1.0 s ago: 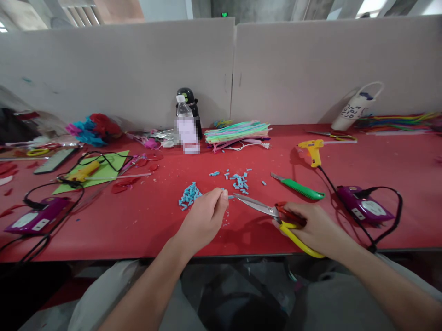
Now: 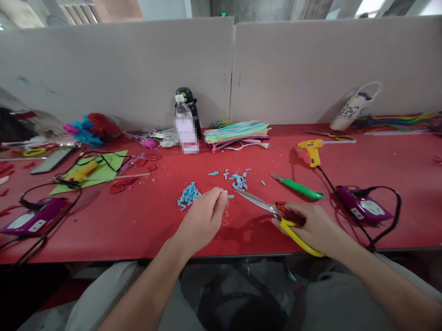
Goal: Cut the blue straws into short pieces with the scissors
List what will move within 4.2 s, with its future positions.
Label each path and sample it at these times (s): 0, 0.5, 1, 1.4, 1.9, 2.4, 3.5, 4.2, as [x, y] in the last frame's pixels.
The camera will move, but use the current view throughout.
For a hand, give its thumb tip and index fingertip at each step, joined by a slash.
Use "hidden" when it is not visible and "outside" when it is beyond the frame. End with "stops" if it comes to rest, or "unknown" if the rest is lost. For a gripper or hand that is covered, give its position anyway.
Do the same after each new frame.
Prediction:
left hand: [227, 194]/[219, 210] [227, 195]/[220, 211] [227, 195]/[221, 210] [227, 195]/[220, 210] [227, 195]/[222, 209] [226, 195]/[221, 210] [224, 198]/[225, 206] [226, 199]/[227, 205]

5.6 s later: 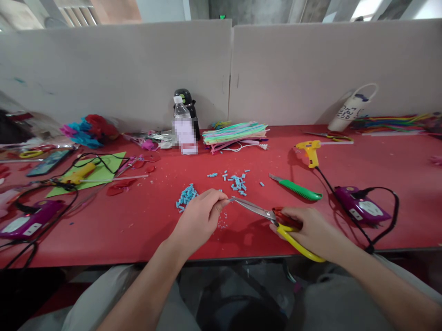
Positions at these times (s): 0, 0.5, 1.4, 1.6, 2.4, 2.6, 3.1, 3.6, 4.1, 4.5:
scissors with yellow and red handles: [273, 217] [274, 215] [273, 217] [272, 218] [274, 213] [275, 212] [275, 213] [274, 214] [257, 185] [253, 174]
short blue straw piece: hidden hidden hidden hidden [219, 192] [219, 192] [220, 191] [218, 192] [218, 176] [216, 162]
left hand: [223, 201]/[226, 206] [224, 202]/[226, 206] [223, 202]/[226, 206] [223, 202]/[226, 206] [191, 192]/[194, 188] [202, 189]/[205, 187] [217, 192]/[221, 192] [217, 192]/[215, 195] [216, 176]/[213, 182] [213, 161]/[210, 170]
right hand: [276, 227]/[294, 230] [276, 226]/[293, 229] [278, 229]/[293, 231] [278, 229]/[292, 232] [275, 223]/[295, 227] [277, 223]/[297, 226] [279, 223]/[297, 226] [278, 225]/[293, 227] [255, 194]/[269, 194] [251, 180]/[259, 180]

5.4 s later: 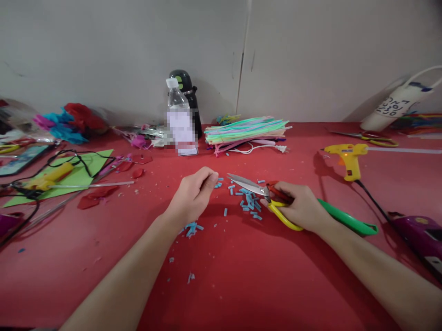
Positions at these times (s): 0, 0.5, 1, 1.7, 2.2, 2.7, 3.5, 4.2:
short blue straw piece: [220, 179] [216, 178] [218, 180] [211, 174] [206, 170] [218, 186] stops
left hand: [215, 176]/[211, 187] [213, 175]/[208, 187] [215, 177]/[210, 188] [184, 156]/[185, 167] [204, 167]/[201, 179] [217, 182]/[211, 192] stops

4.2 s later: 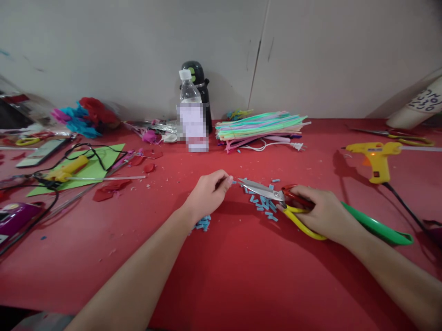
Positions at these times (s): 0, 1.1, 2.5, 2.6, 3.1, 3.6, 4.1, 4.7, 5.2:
right hand: [284, 208]/[288, 203] [282, 206]/[290, 203] [287, 207]/[293, 207] [286, 207]/[294, 208] [284, 207]/[296, 209] [288, 207]/[294, 208] [284, 207]/[300, 209] stops

